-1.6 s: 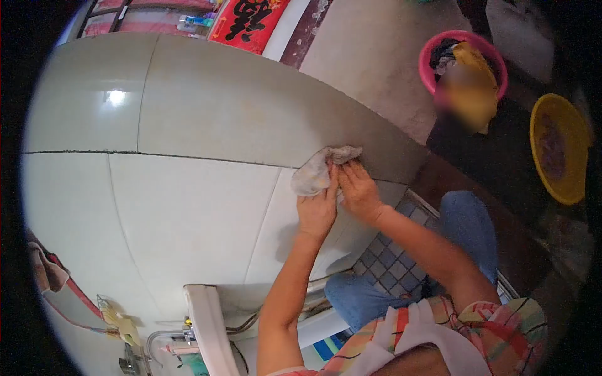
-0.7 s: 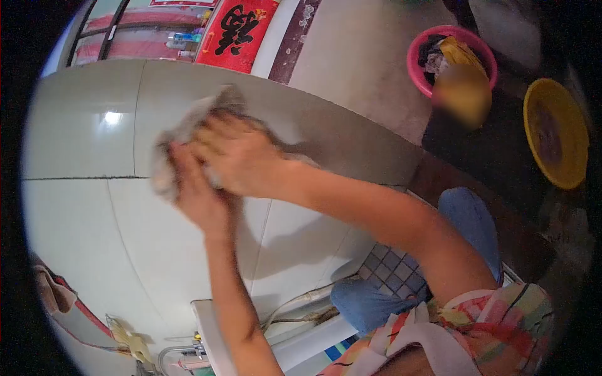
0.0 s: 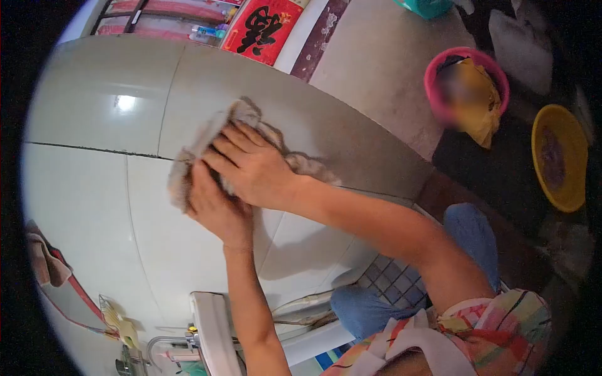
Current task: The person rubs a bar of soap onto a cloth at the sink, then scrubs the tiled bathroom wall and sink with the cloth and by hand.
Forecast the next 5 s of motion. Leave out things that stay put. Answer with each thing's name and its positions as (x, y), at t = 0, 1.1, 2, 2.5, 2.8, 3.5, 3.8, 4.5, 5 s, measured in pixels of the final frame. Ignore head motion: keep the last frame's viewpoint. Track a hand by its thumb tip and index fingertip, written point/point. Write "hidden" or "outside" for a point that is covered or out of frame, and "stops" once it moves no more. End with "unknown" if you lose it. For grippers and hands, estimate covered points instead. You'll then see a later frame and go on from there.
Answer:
grey-white cleaning cloth: (216, 143) (327, 182) (191, 204) (264, 223) (143, 207) (157, 211) (241, 228) (221, 218) (271, 217)
left hand: (239, 171)/(220, 155) (326, 203)/(330, 186) (220, 226)/(186, 210) (282, 241)/(255, 226) (172, 227)/(142, 214) (166, 216)/(148, 211) (238, 228)/(233, 223) (209, 216)/(201, 206) (275, 221)/(272, 213)
right hand: (236, 173)/(223, 153) (336, 207)/(336, 184) (209, 220)/(192, 207) (279, 235)/(261, 222) (164, 218)/(144, 209) (161, 204)/(148, 201) (243, 220)/(235, 216) (218, 201)/(206, 198) (283, 211)/(274, 206)

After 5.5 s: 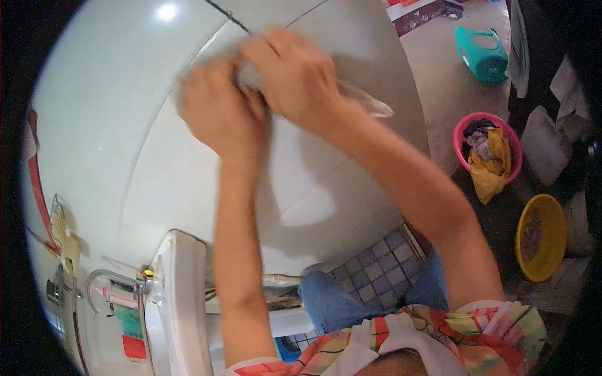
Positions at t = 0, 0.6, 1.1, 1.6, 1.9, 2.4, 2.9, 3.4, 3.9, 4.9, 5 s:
grey-white cleaning cloth: (249, 75) (219, 62) (335, 181) (287, 248) (279, 288) (286, 285) (292, 282) (297, 279) (344, 264) (349, 251) (349, 247)
pale yellow soap bar: (58, 223) (58, 223) (58, 223) (58, 223) (58, 223) (58, 223) (54, 218) (83, 161) (400, 115) (387, 175) (362, 197)
left hand: (243, 90)/(244, 64) (230, 84)/(224, 62) (343, 198)/(341, 185) (258, 263)/(247, 257) (214, 275)/(205, 274) (187, 250)/(177, 252) (198, 240)/(186, 244) (292, 256)/(275, 253) (343, 273)/(336, 265) (336, 248)/(340, 240) (331, 252)/(335, 242)
right hand: (265, 73)/(260, 62) (246, 72)/(243, 60) (352, 194)/(352, 184) (291, 284)/(277, 283) (180, 288)/(168, 282) (54, 244)/(51, 222) (56, 240)/(49, 222) (66, 211)/(49, 150) (389, 124)/(411, 93) (381, 179)/(397, 162) (359, 206)/(367, 183)

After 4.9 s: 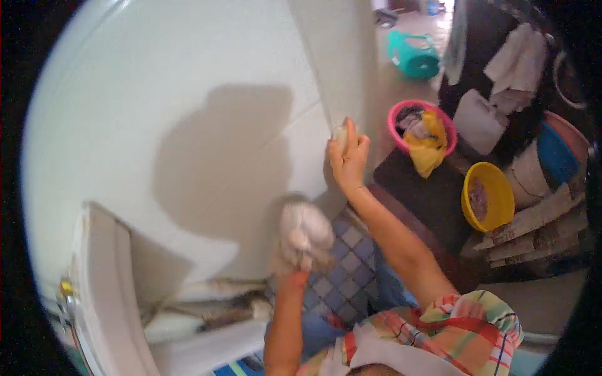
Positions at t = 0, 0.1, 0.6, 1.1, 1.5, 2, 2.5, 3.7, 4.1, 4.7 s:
grey-white cleaning cloth: (303, 235) (302, 231) (288, 230) (283, 238) (278, 253) (269, 250) (273, 251) (272, 251) (272, 266) (264, 259)
pale yellow soap bar: (342, 138) (320, 160) (268, 268) (275, 258) (289, 268) (292, 269) (281, 289) (269, 265) (259, 243) (284, 265)
left hand: (286, 236)/(291, 222) (280, 242)/(286, 227) (293, 249)/(280, 232) (260, 250)/(272, 225) (278, 247)/(272, 227) (250, 259)/(264, 235) (251, 252)/(262, 228) (264, 246)/(274, 230) (291, 255)/(282, 240) (279, 247)/(276, 241)
right hand: (339, 140)/(356, 120) (320, 167)/(329, 139) (274, 277)/(254, 262) (278, 271)/(260, 252) (284, 276)/(271, 256) (293, 281)/(275, 260) (288, 299)/(268, 280) (274, 275)/(256, 253) (268, 268)/(255, 242) (284, 278)/(275, 256)

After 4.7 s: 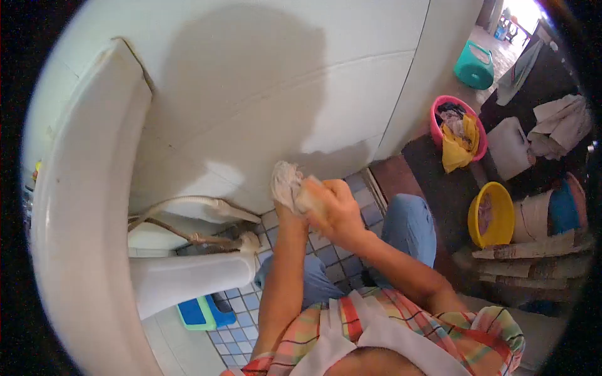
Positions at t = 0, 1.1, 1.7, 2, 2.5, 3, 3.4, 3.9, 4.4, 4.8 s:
grey-white cleaning cloth: (288, 185) (297, 195) hidden hidden hidden (310, 188) (370, 173) (415, 146) (451, 10) (421, 94)
left hand: (310, 177)/(307, 170) (276, 126)/(278, 116) (265, 93)/(285, 80) (205, 99)/(235, 81) (160, 108)/(192, 95) (286, 167)/(314, 172) (354, 157)/(373, 146) (411, 129)/(407, 117) (365, 128)/(371, 128) (349, 116)/(346, 100)

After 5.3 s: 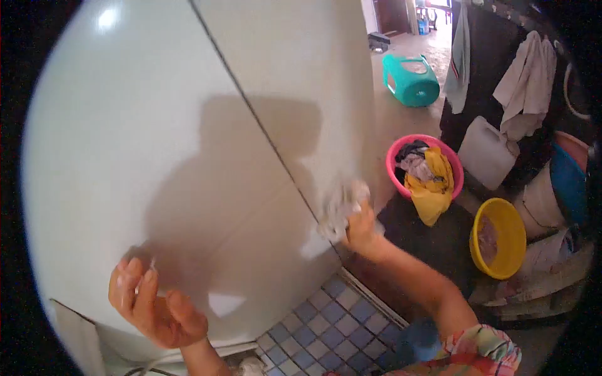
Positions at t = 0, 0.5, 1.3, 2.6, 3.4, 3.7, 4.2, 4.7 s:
grey-white cleaning cloth: (344, 207) outside (278, 127) (318, 60) (341, 179) (294, 43) (334, 180) (337, 134)
left hand: (165, 292)/(144, 270) (141, 246)/(115, 215) (146, 250)/(119, 211) (141, 247)/(108, 212) (138, 244)/(98, 210) (141, 243)/(102, 210) (149, 250)/(112, 220) (149, 245)/(113, 212)
right hand: (333, 221)/(333, 210) (191, 22)/outside (235, 193)/(227, 167) (287, 109)/(288, 85) (326, 204)/(320, 196) (269, 82)/(241, 62) (325, 206)/(317, 190) (319, 178)/(313, 161)

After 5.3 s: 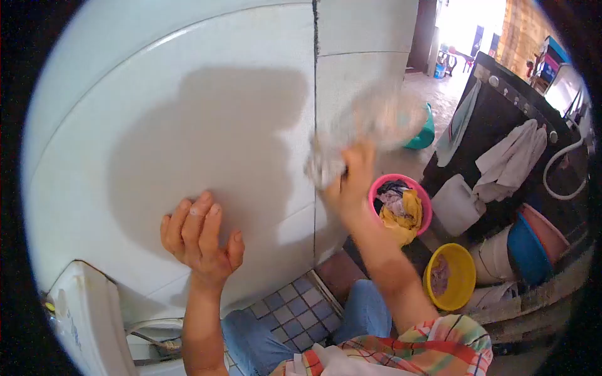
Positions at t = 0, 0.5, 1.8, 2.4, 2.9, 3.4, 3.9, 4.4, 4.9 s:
grey-white cleaning cloth: (356, 133) (345, 78) (355, 128) (365, 191) (341, 235) (322, 211) (327, 256) (291, 165) (296, 194)
left hand: (233, 229)/(214, 205) (234, 226)/(214, 203) (247, 226)/(224, 201) (253, 223)/(235, 201) (261, 221)/(240, 197) (280, 227)/(261, 200) (203, 206)/(186, 193) (247, 225)/(220, 196) (202, 262)/(171, 222)
right hand: (331, 163)/(334, 151) (335, 112)/(332, 89) (312, 132)/(335, 125) (354, 182)/(366, 175) (337, 243)/(341, 244) (312, 229)/(325, 225) (328, 254)/(330, 254) (280, 189)/(291, 184) (265, 210)/(268, 201)

